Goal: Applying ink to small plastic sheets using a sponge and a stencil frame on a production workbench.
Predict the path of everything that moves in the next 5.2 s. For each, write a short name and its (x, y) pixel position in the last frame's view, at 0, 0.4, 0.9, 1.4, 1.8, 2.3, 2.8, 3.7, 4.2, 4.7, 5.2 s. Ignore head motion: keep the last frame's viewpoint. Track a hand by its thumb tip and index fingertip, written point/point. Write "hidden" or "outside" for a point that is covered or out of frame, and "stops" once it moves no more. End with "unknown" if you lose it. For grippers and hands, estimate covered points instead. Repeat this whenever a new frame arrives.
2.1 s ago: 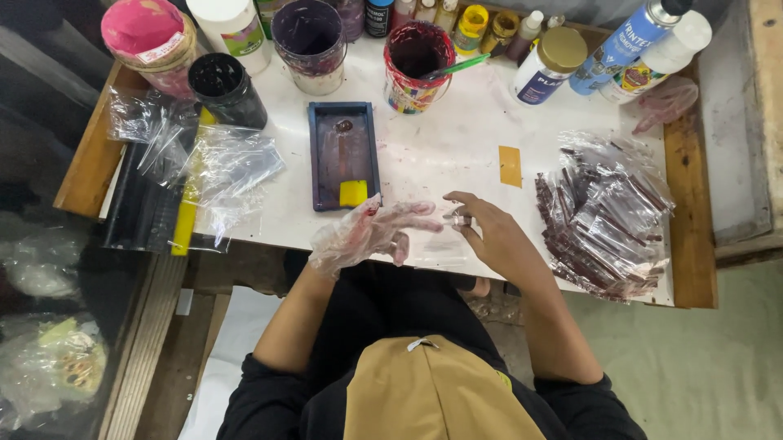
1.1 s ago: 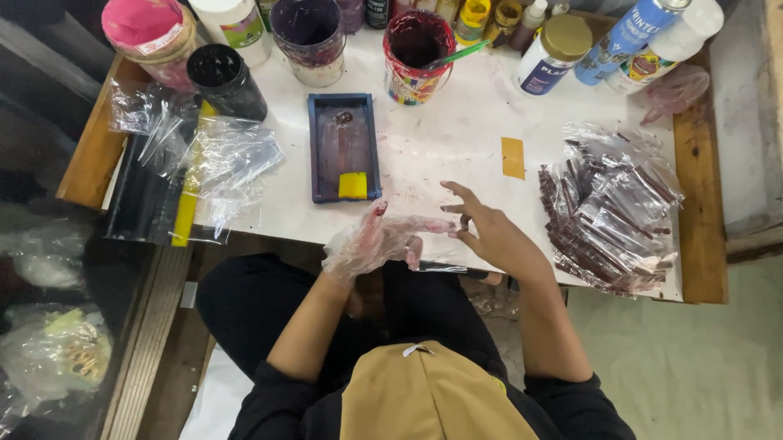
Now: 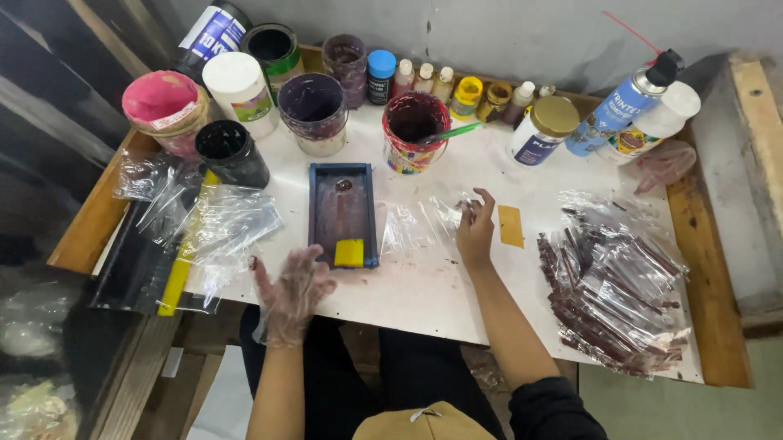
clear plastic sheet: (422, 225) (420, 223) (417, 228) (420, 227) (417, 228) (419, 237) (413, 249) (420, 259) (446, 244) (464, 255) (440, 231)
left hand: (325, 268)/(323, 246) (287, 254)/(311, 243) (264, 296)/(295, 254) (261, 267)/(296, 246) (260, 269)/(293, 250) (263, 270)/(316, 250) (386, 268)/(413, 242) (345, 272)/(419, 263) (329, 258)/(405, 234) (276, 275)/(330, 239) (245, 299)/(291, 259)
right hand: (465, 206)/(475, 190) (463, 206)/(462, 195) (460, 208)/(463, 195) (466, 204)/(469, 198) (468, 207)/(473, 203) (463, 215)/(462, 214) (436, 253)/(430, 252) (448, 291)/(443, 274) (463, 252)/(458, 250) (467, 230)/(463, 231) (449, 211)/(449, 192)

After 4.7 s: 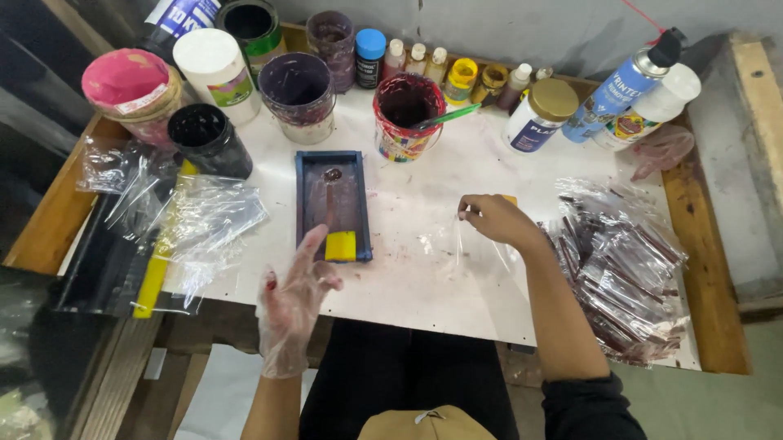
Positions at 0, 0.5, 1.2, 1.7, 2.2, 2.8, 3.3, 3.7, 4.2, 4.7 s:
clear plastic sheet: (462, 242) (435, 219) (443, 226) (436, 221) (425, 217) (424, 220) stops
left hand: (263, 266)/(322, 227) (229, 293)/(279, 249) (311, 217)/(301, 213) (294, 216)/(286, 209) (293, 215)/(284, 209) stops
right hand: (466, 216)/(461, 217) (446, 197)/(446, 177) (385, 245)/(377, 223) (385, 249)/(378, 228) (440, 233)/(443, 208) (455, 246)/(463, 219) (380, 243)/(386, 214) (393, 242)/(402, 211) (469, 246)/(476, 223) (372, 251)/(376, 221)

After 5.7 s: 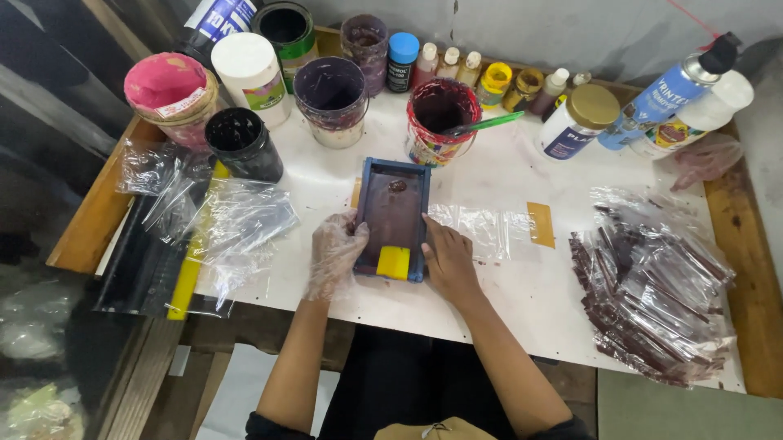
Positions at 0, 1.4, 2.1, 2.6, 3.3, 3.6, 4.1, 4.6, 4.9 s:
yellow sponge: (393, 262) (382, 250) (371, 185) (379, 190) (368, 224) (364, 205) (369, 213) (366, 231) (368, 207)
left hand: (366, 226)/(358, 215) (365, 210)/(371, 181) stops
right hand: (424, 242)/(424, 215) (395, 282)/(397, 256) (401, 197)/(404, 193) (415, 196)/(415, 191) (406, 234)/(404, 227) (401, 215)/(394, 207) (406, 218)/(401, 212) (406, 232)/(403, 231) (404, 214)/(399, 209)

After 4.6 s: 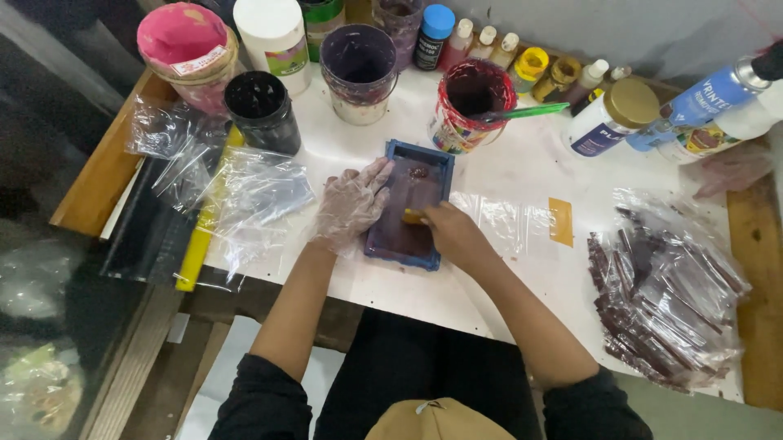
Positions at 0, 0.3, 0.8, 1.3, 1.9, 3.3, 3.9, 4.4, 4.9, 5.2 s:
yellow sponge: (414, 216) (414, 191) (418, 182) (419, 189) (419, 184) (407, 223) (404, 221) (413, 208) (415, 210) (407, 239)
right hand: (425, 218)/(421, 217) (425, 199)/(420, 193) (430, 190)/(423, 186) (427, 198)/(424, 193) (428, 196)/(424, 190) (424, 236)/(411, 228) (417, 235)/(409, 226) (421, 218)/(419, 213) (424, 222)/(417, 217) (420, 241)/(414, 239)

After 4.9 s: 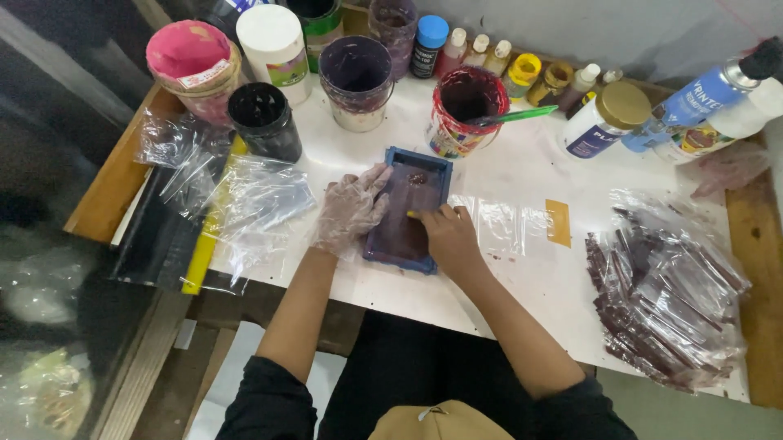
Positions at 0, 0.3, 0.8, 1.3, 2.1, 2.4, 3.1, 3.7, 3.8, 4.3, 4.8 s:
yellow sponge: (414, 214) (405, 241) (419, 182) (421, 188) (413, 211) (399, 242) (416, 214) (417, 214) (417, 208) (414, 213) (403, 238)
right hand: (422, 226)/(416, 220) (419, 244)/(413, 242) (429, 193)/(427, 186) (429, 190)/(429, 184) (422, 220)/(416, 213) (418, 251)/(407, 245) (426, 217)/(421, 215) (427, 217)/(421, 213) (425, 209)/(419, 206) (424, 216)/(420, 215) (421, 239)/(414, 237)

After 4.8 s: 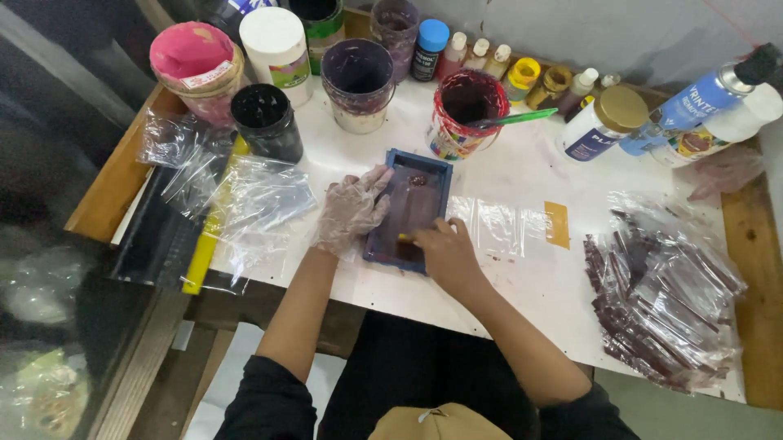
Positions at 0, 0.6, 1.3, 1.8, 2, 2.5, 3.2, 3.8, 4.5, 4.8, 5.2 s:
blue stencil frame: (409, 211) (409, 212) (408, 213) (409, 213) (409, 212) (408, 212) (414, 213) (363, 203) (341, 234) (345, 233) (386, 227)
yellow sponge: (406, 237) (405, 235) (411, 244) (410, 234) (411, 230) (407, 254) (453, 281) stops
left hand: (385, 203)/(394, 174) (385, 202)/(394, 173) (385, 202)/(394, 173) (386, 203)/(394, 174) (386, 203)/(394, 175) (385, 203)/(395, 172) (393, 220)/(384, 210) (338, 220)/(328, 213) (315, 253)/(302, 239) (319, 251)/(305, 240) (360, 239)/(345, 226)
right hand: (421, 240)/(414, 238) (423, 238)/(416, 236) (420, 244)/(411, 241) (417, 239)/(408, 234) (419, 231)/(415, 230) (418, 258)/(408, 251) (459, 248)/(462, 221) (461, 249)/(459, 225) (414, 225)/(418, 197) (425, 219)/(423, 194) (469, 220)/(468, 196)

